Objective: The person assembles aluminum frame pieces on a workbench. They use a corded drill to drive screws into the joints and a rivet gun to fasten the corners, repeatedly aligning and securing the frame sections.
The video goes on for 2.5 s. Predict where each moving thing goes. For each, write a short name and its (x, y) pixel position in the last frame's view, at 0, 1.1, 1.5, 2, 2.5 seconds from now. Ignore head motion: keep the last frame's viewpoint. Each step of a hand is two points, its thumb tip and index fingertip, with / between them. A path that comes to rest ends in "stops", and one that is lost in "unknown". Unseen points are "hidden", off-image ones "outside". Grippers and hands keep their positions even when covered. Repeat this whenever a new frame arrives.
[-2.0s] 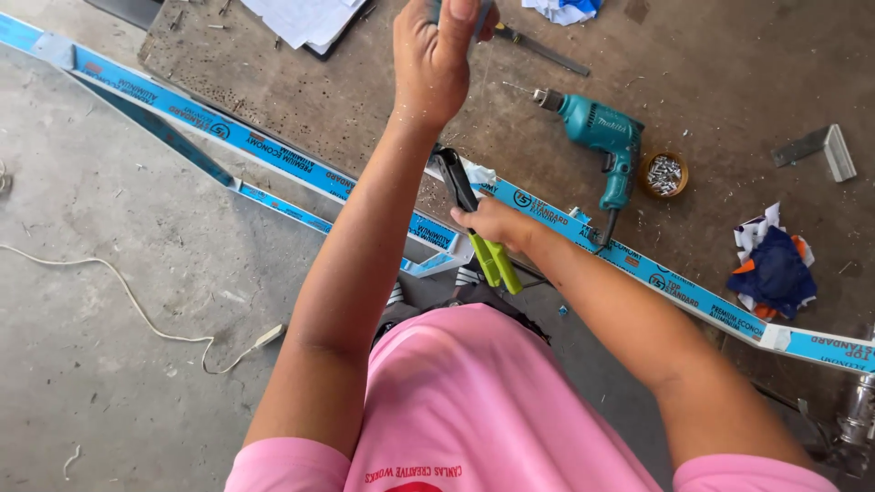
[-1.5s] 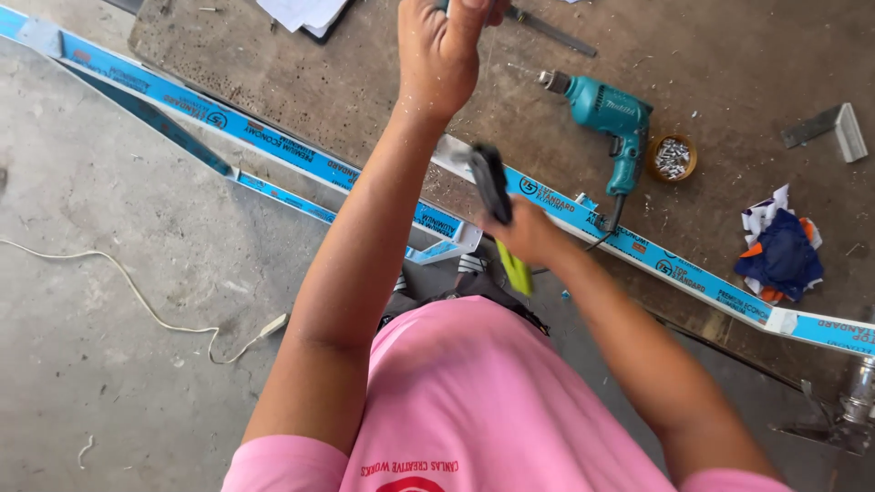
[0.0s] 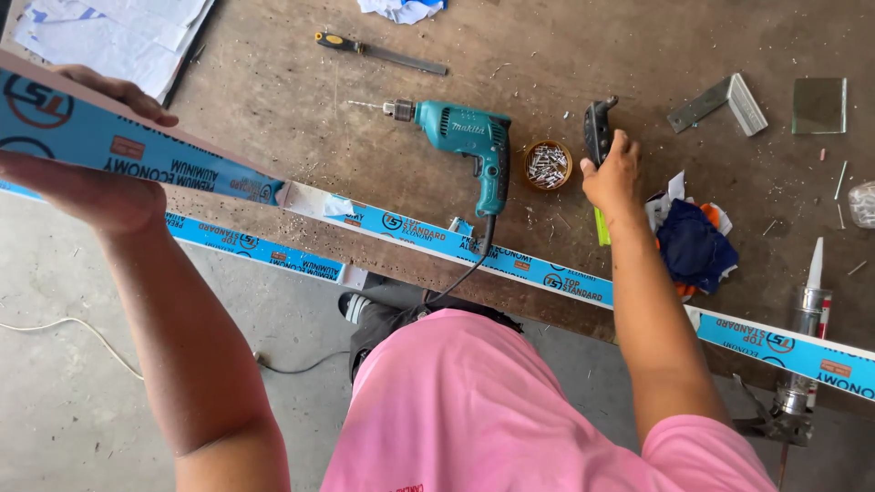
rivet gun with green handles: (599, 161) (602, 137) stops
small blind rivet: hidden (563, 162) (614, 106) (613, 99) hidden
left hand: (4, 168)/(102, 93) outside/(112, 90) (4, 118)/(116, 90) (6, 117)/(114, 89) (2, 125)/(120, 81)
right hand: (586, 161)/(612, 136) (556, 160)/(558, 159) (626, 95)/(621, 96) (621, 86)/(617, 88) (601, 153)/(625, 78)

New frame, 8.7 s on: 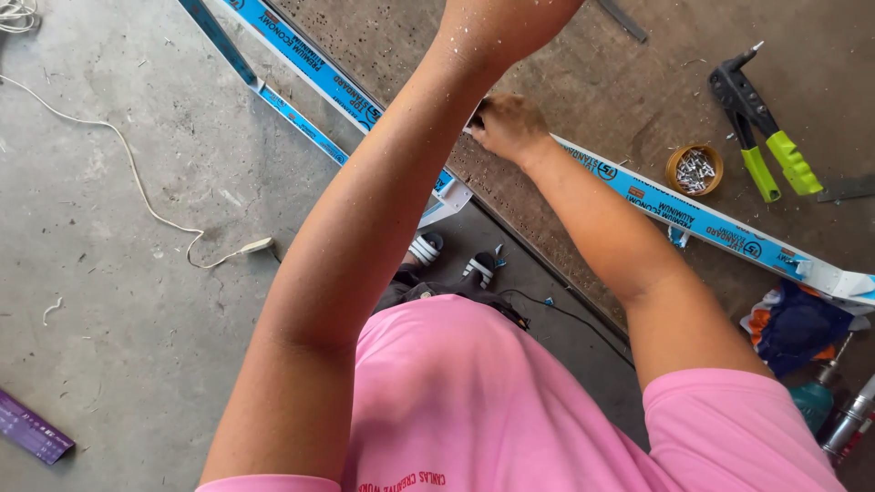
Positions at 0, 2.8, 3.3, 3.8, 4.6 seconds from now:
teal corded drill: (812, 405) (812, 405) (812, 405) (794, 415) (846, 428)
aluminum frame with blue film: (581, 161) (553, 147) (553, 144) (553, 140) (522, 143)
right hand: (474, 123)/(478, 113) (493, 103)/(498, 109) (586, 148)/(590, 150) (750, 407)/(746, 422) outside/(786, 463)

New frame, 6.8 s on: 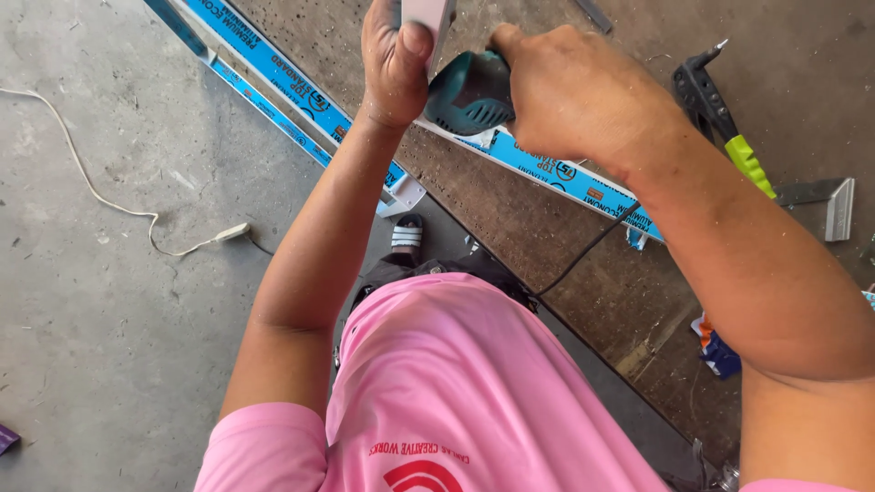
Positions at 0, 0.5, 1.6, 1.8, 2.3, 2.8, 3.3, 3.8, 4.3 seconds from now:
teal corded drill: (476, 93) (480, 92) (483, 97) (482, 102) (485, 107) (480, 115) (481, 122) (476, 126) (474, 128)
aluminum frame with blue film: (499, 145) (499, 142) (500, 146) (499, 147) (503, 150) (499, 155) (500, 160) stops
right hand: (537, 104)/(516, 69) (548, 112)/(515, 67) (550, 115)/(515, 81) (549, 118)/(512, 82) (544, 125)/(506, 84) (539, 128)/(505, 93) (542, 134)/(497, 90) (536, 135)/(495, 94) (527, 136)/(496, 98)

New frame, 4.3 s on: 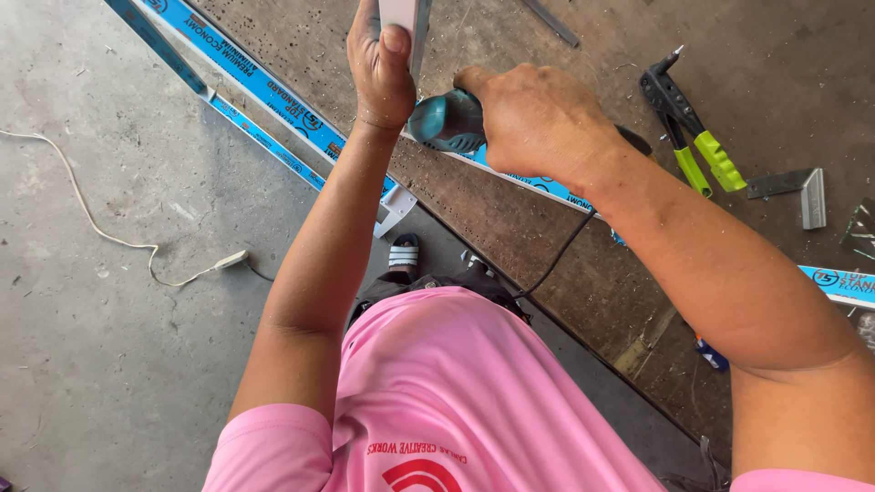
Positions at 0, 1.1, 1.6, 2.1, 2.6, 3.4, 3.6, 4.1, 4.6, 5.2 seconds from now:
rivet gun with green handles: (686, 124) (686, 124) (686, 124) (645, 140) (456, 191) stops
teal corded drill: (453, 120) (706, 282) (585, 374) stops
aluminum frame with blue film: (477, 159) (486, 135) (483, 137) (465, 142) (463, 150) (446, 147) stops
small blind rivet: (678, 51) (678, 51) (646, 52) (612, 54) hidden hidden hidden hidden hidden hidden
left hand: (392, 33)/outside (369, 44)/(410, 42) (357, 41)/(379, 33) (398, 27)/(404, 13) (403, 18)/(412, 8) (406, 24)/(413, 22) (404, 28)/(412, 17) (407, 31)/(416, 13) (402, 31)/(414, 9) (402, 34)/(412, 5)
right hand: (504, 130)/(474, 99) (675, 317)/(650, 305) (660, 168)/(711, 133) (630, 165)/(616, 142) (446, 197)/(445, 199) (429, 192)/(451, 198) (434, 191)/(472, 204) (431, 197)/(454, 196) (433, 191)/(449, 199) (433, 186)/(447, 199)

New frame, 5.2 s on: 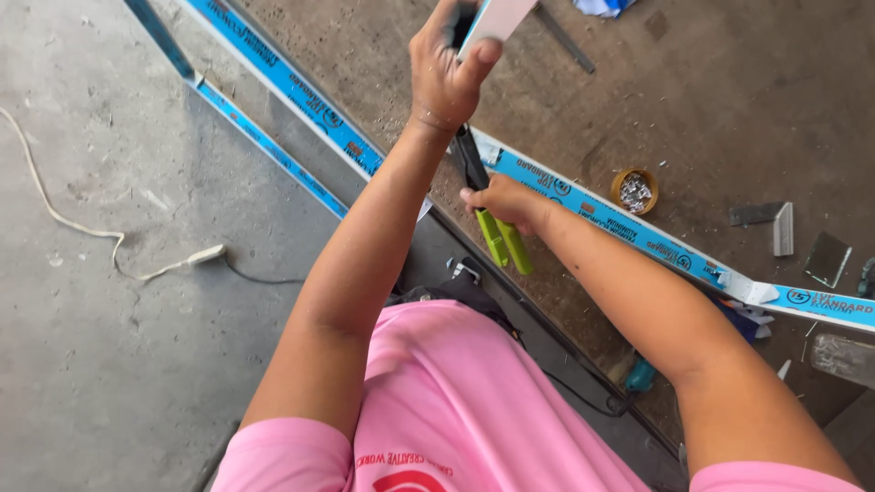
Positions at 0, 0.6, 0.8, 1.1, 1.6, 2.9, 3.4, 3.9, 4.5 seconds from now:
rivet gun with green handles: (485, 197) (488, 195) (485, 193) (490, 219) (799, 208) (829, 112) (829, 112) (829, 112) (773, 109)
aluminum frame with blue film: (502, 159) (507, 160) (504, 156) (496, 153) (512, 150) (541, 136) (538, 133) stops
small blind rivet: hidden hidden hidden hidden hidden (657, 177) (705, 98) (700, 97) hidden
left hand: (487, 45)/(483, 17) (484, 44)/(480, 23) (486, 44)/(484, 16) (488, 44)/(488, 16) (474, 49)/(475, 21) (437, 26)/(465, 32) (435, 16)/(465, 32) (446, 14)/(466, 28) (459, 22)/(469, 36)
right hand: (460, 192)/(471, 206) (461, 189)/(481, 202) (453, 195)/(470, 200) (470, 229)/(502, 233) (805, 241)/(737, 189) (665, 170)/(669, 171) (714, 83)/(726, 92) (699, 90)/(711, 96) (671, 143)/(719, 92)

